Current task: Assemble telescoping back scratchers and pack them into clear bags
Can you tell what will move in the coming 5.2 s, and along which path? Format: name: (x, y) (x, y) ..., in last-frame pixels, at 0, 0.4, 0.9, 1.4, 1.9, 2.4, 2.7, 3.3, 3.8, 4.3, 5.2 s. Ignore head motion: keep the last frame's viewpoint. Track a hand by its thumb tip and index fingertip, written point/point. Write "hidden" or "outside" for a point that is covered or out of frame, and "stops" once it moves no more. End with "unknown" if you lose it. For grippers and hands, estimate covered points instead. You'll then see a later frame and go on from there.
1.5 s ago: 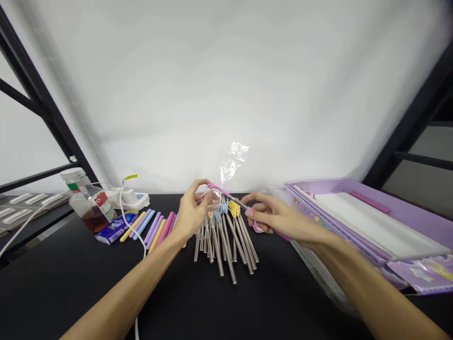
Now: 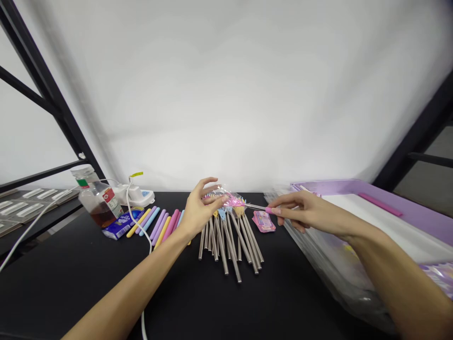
pink telescoping back scratcher: (268, 210) (245, 213) (239, 216) (225, 205) (221, 199) (216, 200) (220, 199) (226, 227) (233, 236) (237, 237) (246, 272)
long clear plastic bag: (221, 194) (222, 193) (215, 193) (202, 181) (217, 191) (213, 191) (217, 190) (228, 223) (236, 235) (240, 235) (255, 278)
left hand: (229, 198)/(218, 182) (234, 201)/(224, 181) (231, 199)/(215, 176) (227, 197)/(205, 170) (235, 202)/(223, 178) (230, 197)/(221, 178) (235, 201)/(228, 188) (217, 189)/(207, 174) (225, 201)/(207, 173) (229, 198)/(213, 175) (243, 223)/(230, 182)
right hand: (269, 213)/(266, 215) (242, 213)/(251, 216) (236, 217)/(248, 218) (248, 234)/(245, 223) (240, 231)/(259, 221) (241, 239)/(237, 236) (239, 226)/(246, 211) (241, 267)/(251, 259) (256, 294)/(261, 275) (260, 284)/(266, 273) (260, 227)/(255, 207)

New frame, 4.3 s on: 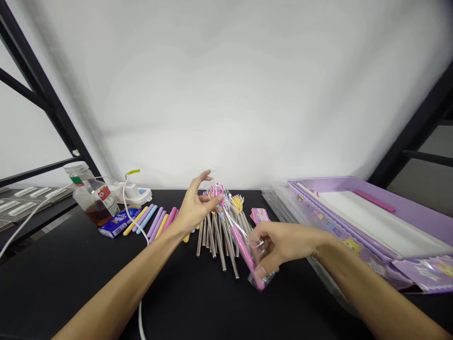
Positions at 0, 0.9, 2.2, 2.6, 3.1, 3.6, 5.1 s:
pink telescoping back scratcher: (235, 233) (244, 269) (244, 269) (244, 273) (241, 276) (237, 269) (241, 270)
long clear plastic bag: (239, 231) (253, 274) (252, 275) (251, 275) (247, 274) (245, 269) (247, 272)
small pink label card: (260, 216) (262, 215) (263, 208) (243, 201) (244, 187) (241, 183) (244, 188)
left hand: (227, 195)/(211, 172) (241, 220)/(228, 179) (242, 223)/(227, 181) (244, 226)/(226, 181) (247, 231)/(221, 177) (243, 222)/(219, 174) (248, 226)/(226, 174)
right hand: (258, 280)/(264, 269) (258, 224)/(253, 205) (262, 216)/(257, 201) (250, 203)/(242, 190) (249, 183)/(243, 181) (243, 184)/(238, 176) (245, 181)/(247, 181)

